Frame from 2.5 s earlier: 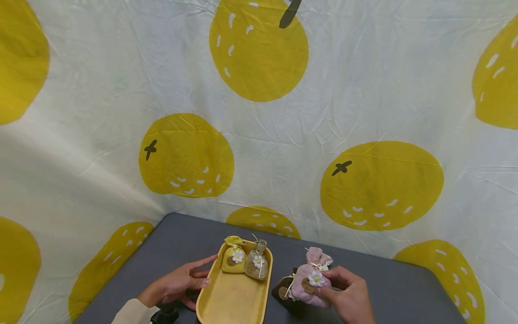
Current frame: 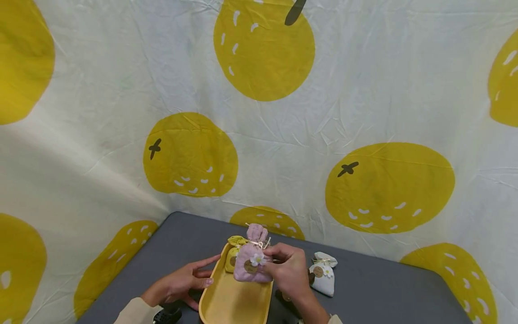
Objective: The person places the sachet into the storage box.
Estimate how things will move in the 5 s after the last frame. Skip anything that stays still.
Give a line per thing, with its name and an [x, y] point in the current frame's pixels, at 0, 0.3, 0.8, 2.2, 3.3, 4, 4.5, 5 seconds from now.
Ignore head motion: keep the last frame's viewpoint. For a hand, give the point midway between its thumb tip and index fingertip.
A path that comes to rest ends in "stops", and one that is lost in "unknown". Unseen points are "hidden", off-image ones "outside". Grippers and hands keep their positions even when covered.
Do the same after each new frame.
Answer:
pink sachet: [253, 259] [244, 258] [235, 255] [230, 262] [227, 270] [227, 275] [231, 276] [231, 276]
right hand: [265, 261] [257, 261] [246, 256] [242, 263] [239, 271] [238, 276] [247, 269] [283, 250]

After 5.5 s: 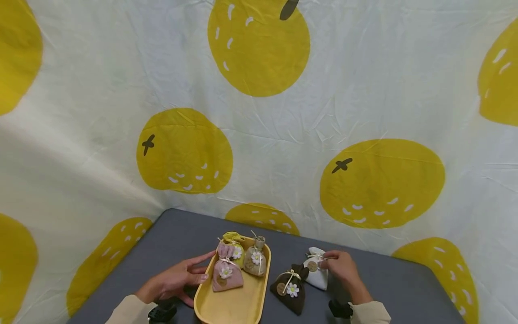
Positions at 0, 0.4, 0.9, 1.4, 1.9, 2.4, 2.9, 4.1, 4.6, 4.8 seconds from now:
white sachet: [316, 270] [316, 270] [315, 269] [321, 257] [316, 250] [302, 245] [287, 247] [261, 256] [259, 258] [257, 260]
right hand: [326, 262] [324, 269] [326, 267] [333, 255] [327, 246] [313, 243] [299, 245] [272, 256] [268, 261] [268, 264]

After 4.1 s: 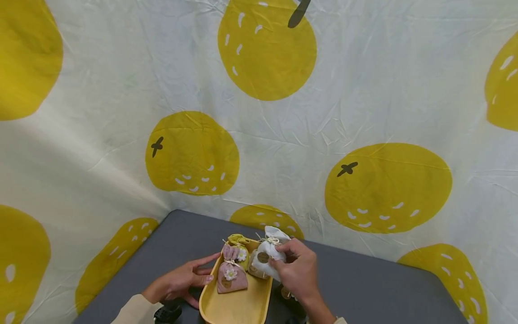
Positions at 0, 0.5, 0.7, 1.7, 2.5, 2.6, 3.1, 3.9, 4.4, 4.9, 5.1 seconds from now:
white sachet: [269, 257] [265, 258] [263, 258] [256, 268] [254, 281] [255, 281] [259, 281] stops
dark brown sachet: [287, 296] [287, 296] [287, 296] [287, 296] [287, 296] [287, 296] [287, 296] [293, 285] [293, 287] [299, 274] [301, 272]
right hand: [277, 258] [273, 263] [273, 266] [267, 278] [260, 286] [260, 285] [293, 272] [303, 288] [304, 287] [310, 276] [311, 273]

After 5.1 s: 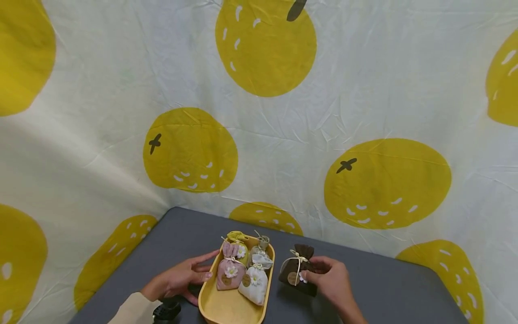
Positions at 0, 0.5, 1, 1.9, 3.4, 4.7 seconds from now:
dark brown sachet: [298, 271] [295, 266] [282, 262] [261, 273] [235, 294] [235, 296]
right hand: [310, 270] [305, 263] [290, 263] [268, 273] [242, 294] [241, 296]

